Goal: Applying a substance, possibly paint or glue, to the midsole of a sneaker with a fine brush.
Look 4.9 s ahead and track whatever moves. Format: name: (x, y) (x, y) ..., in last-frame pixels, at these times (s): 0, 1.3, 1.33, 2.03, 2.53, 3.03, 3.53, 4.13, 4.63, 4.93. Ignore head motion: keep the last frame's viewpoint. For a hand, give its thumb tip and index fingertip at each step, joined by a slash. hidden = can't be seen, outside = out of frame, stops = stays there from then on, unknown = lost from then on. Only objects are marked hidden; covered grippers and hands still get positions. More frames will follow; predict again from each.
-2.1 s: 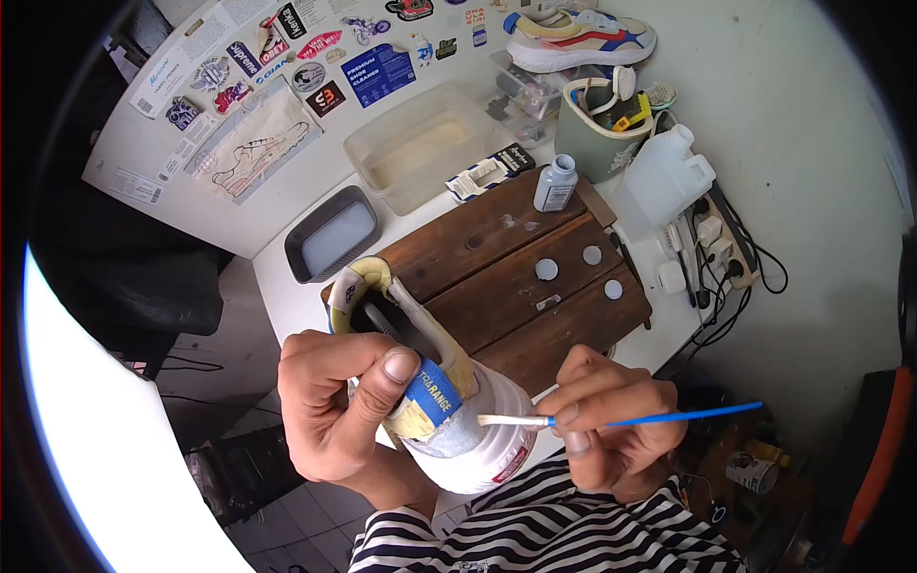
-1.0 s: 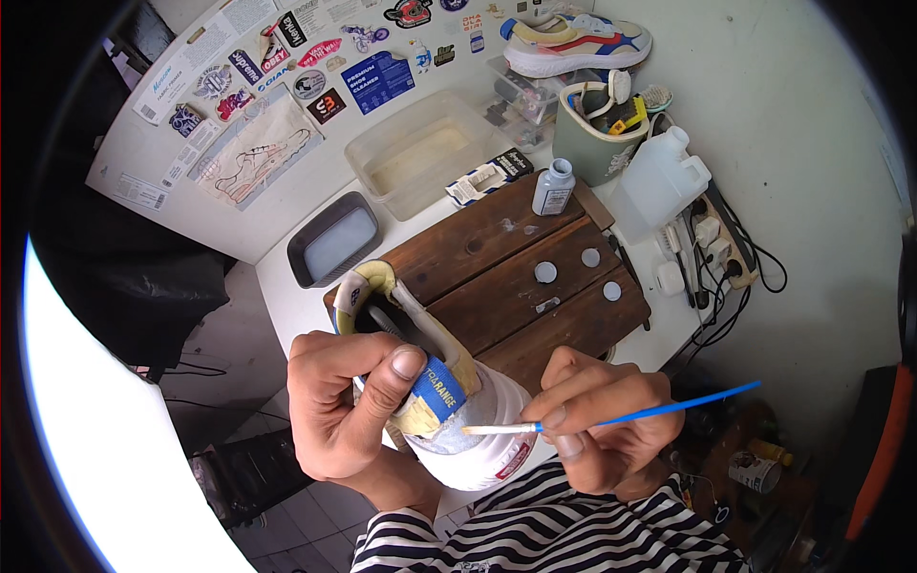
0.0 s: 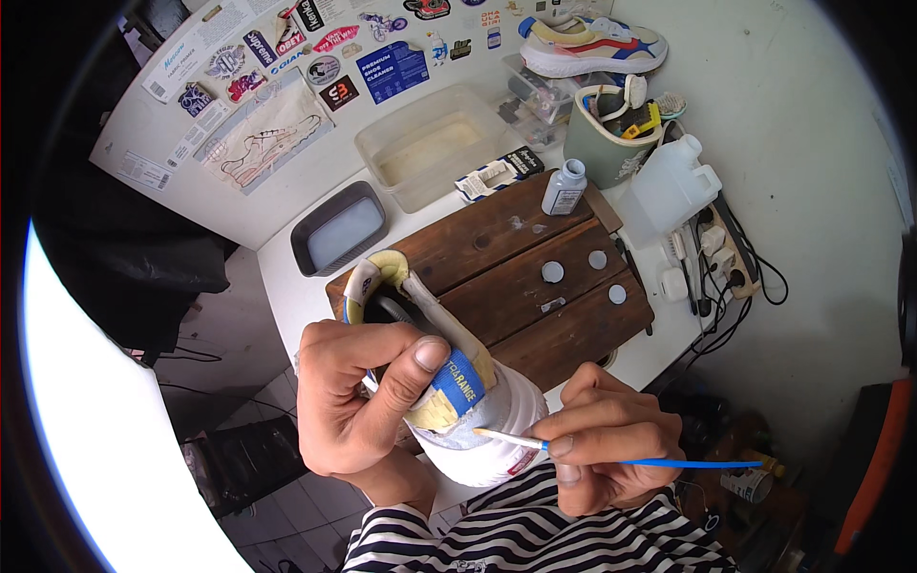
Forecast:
multicolored sneaker with white sole: (441, 368) (420, 374) (421, 374) (429, 368) (423, 370) (430, 369) (431, 369) (433, 363) (452, 367) (455, 368)
fine paintbrush with blue handle: (616, 458) (590, 254) (589, 254) (629, 418) (627, 432) (630, 455) (622, 472) (648, 381) (607, 260) (602, 257)
left hand: (425, 346)/(406, 343) (433, 355)/(425, 360) (431, 358)/(416, 361) (446, 340)/(444, 351) (440, 343)/(439, 352) (440, 343)/(436, 348) (443, 342)/(443, 350) (426, 340)/(407, 339) (409, 383)/(409, 366) (420, 387)/(415, 367)
right hand: (548, 459)/(565, 441) (568, 268)/(575, 266) (568, 268)/(575, 266) (584, 424)/(596, 410) (575, 438)/(581, 421) (570, 454)/(577, 440) (551, 465)/(561, 448) (598, 393)/(608, 373) (583, 268)/(582, 261) (576, 268)/(576, 262)

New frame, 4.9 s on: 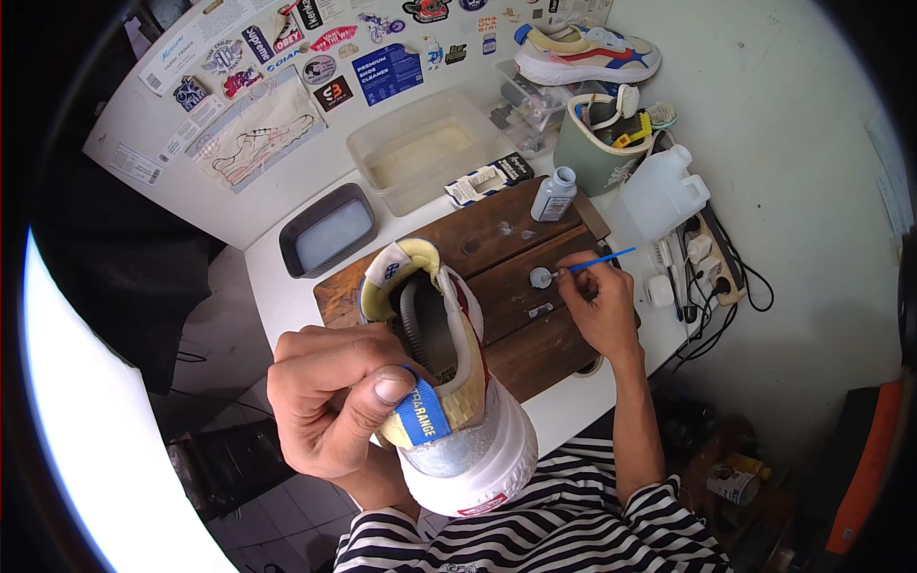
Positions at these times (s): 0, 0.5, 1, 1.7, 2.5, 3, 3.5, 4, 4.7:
multicolored sneaker with white sole: (447, 372) (439, 377) (446, 380) (451, 380) (452, 380) (449, 384) (450, 385) (449, 387) (439, 393)
fine paintbrush with blue handle: (590, 264) (644, 345) (621, 439) (630, 437) (642, 443) (642, 441) (642, 439) (634, 527) (596, 559)
left hand: (413, 392)/(406, 371) (422, 385)/(412, 368) (431, 380)/(426, 371) (433, 379)/(425, 368) (437, 383)/(425, 368) (437, 385)/(424, 380) (447, 380)/(442, 376) (484, 381)/(467, 377) (497, 380)/(480, 383)
right hand: (565, 275)/(565, 268) (625, 333)/(623, 326) (570, 445)/(582, 434) (574, 445)/(586, 432) (580, 448)/(592, 438) (561, 461)/(563, 460) (562, 459)/(561, 460) outside/(541, 505) (498, 556)/(519, 513)

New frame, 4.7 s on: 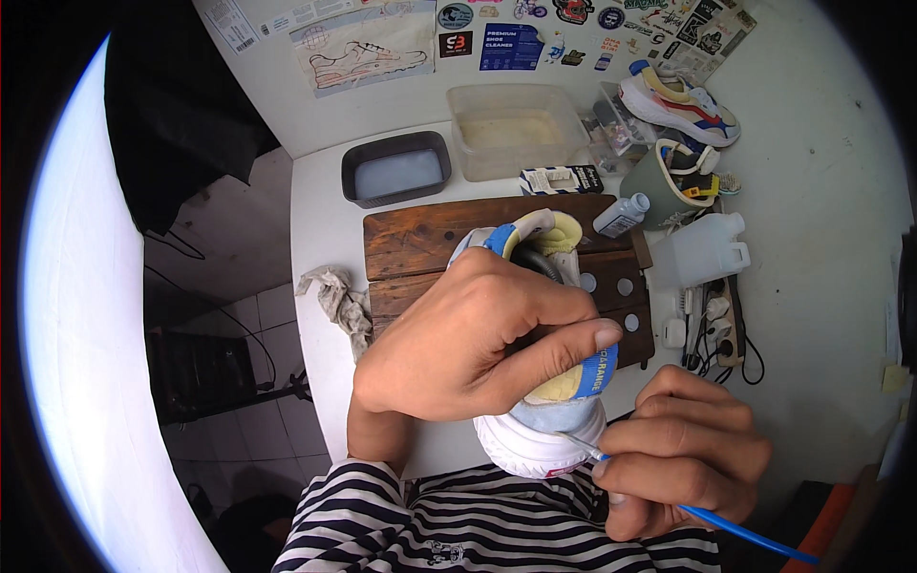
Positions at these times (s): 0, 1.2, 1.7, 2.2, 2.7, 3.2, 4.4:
multicolored sneaker with white sole: (533, 344) hidden (536, 350) (548, 346) (604, 327) (602, 333) (581, 328)
fine paintbrush with blue handle: (682, 506) (649, 519) (660, 516) (718, 495) (742, 414) (715, 398) (716, 312)
right hand: (589, 507)/(609, 466) (569, 499)/(583, 467) (581, 480)/(580, 464) (643, 533)/(640, 455) (708, 412)/(721, 405) (672, 401)/(690, 380) (693, 308)/(694, 294)

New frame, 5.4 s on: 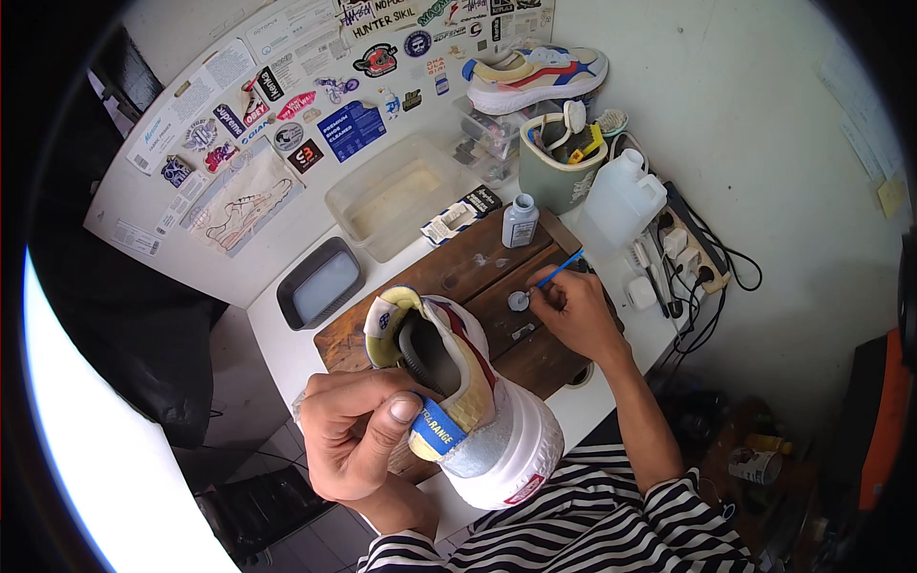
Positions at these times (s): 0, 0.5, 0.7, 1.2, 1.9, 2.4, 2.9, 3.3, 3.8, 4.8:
fine paintbrush with blue handle: (553, 275) (647, 333) (627, 378) (617, 382) (612, 403) (618, 383) (638, 413) (631, 427) (630, 430) (629, 387)
left hand: (413, 403)/(421, 394) (418, 405)/(425, 398) (425, 404)/(432, 395) (428, 406)/(434, 394) (428, 406)/(431, 395) (424, 406)/(428, 394) (430, 405)/(431, 396) stops
right hand: (536, 292)/(535, 286) (623, 336)/(613, 320) (596, 398)/(588, 381) (575, 404)/(574, 390) (567, 427)/(564, 410) (575, 413)/(570, 391) (584, 432)/(588, 415) (564, 442)/(567, 425) (571, 443)/(578, 425) (583, 417)/(583, 398)

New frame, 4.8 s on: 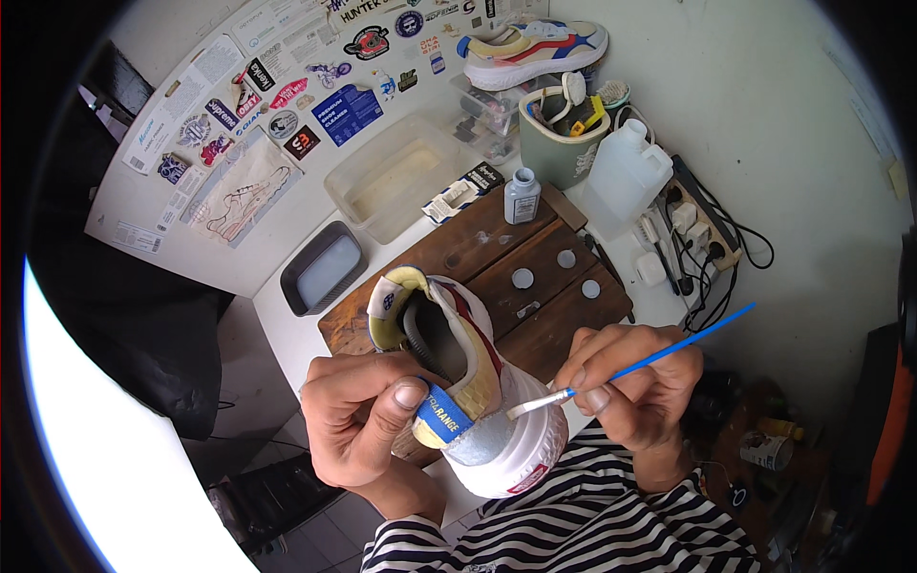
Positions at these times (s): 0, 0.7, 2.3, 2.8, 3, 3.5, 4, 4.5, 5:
multicolored sneaker with white sole: (463, 380) (463, 380) (494, 389) (496, 394) (488, 396) (456, 345) (437, 306) stops
fine paintbrush with blue handle: (632, 367) (634, 410) (595, 316) (586, 336) (586, 346) (594, 328) (615, 264) (578, 257) (551, 248)
left hand: (423, 390)/(427, 380) (432, 388)/(437, 381) (494, 465)/(500, 452) (466, 456)/(461, 428) (464, 449)/(459, 432) (413, 398)/(434, 377) (401, 338)/(419, 318) (398, 323)/(418, 306) (395, 342)/(422, 316)
right hand: (583, 399)/(582, 379) (568, 427)/(570, 411) (607, 320)/(582, 294) (596, 343)/(571, 317) (594, 356)/(571, 328) (598, 341)/(583, 308) (585, 274)/(579, 258) (556, 271)/(554, 261) (535, 269)/(538, 262)

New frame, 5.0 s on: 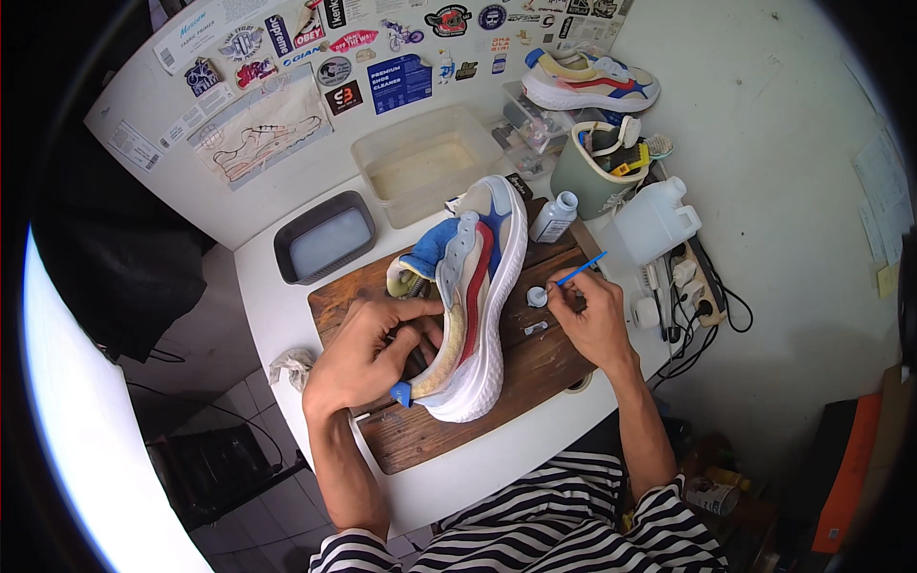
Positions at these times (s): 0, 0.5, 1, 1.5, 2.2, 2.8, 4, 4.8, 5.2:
multicolored sneaker with white sole: (464, 302) (471, 307) (460, 315) stops
fine paintbrush with blue handle: (573, 275) (612, 282) (611, 363) (575, 386) (579, 374) (569, 402) (577, 418) (629, 327) (585, 277)
left hand: (409, 336)/(442, 314) (422, 329)/(450, 326) (411, 304)/(452, 301) (418, 307)/(455, 311) stops
right hand: (554, 291)/(557, 285) (582, 291)/(582, 284) (592, 374)/(583, 360) (517, 395)/(519, 381) (516, 386)/(521, 375) (502, 408)/(509, 395) (501, 412)/(508, 403) (581, 324)/(588, 316) (561, 291)/(564, 283)

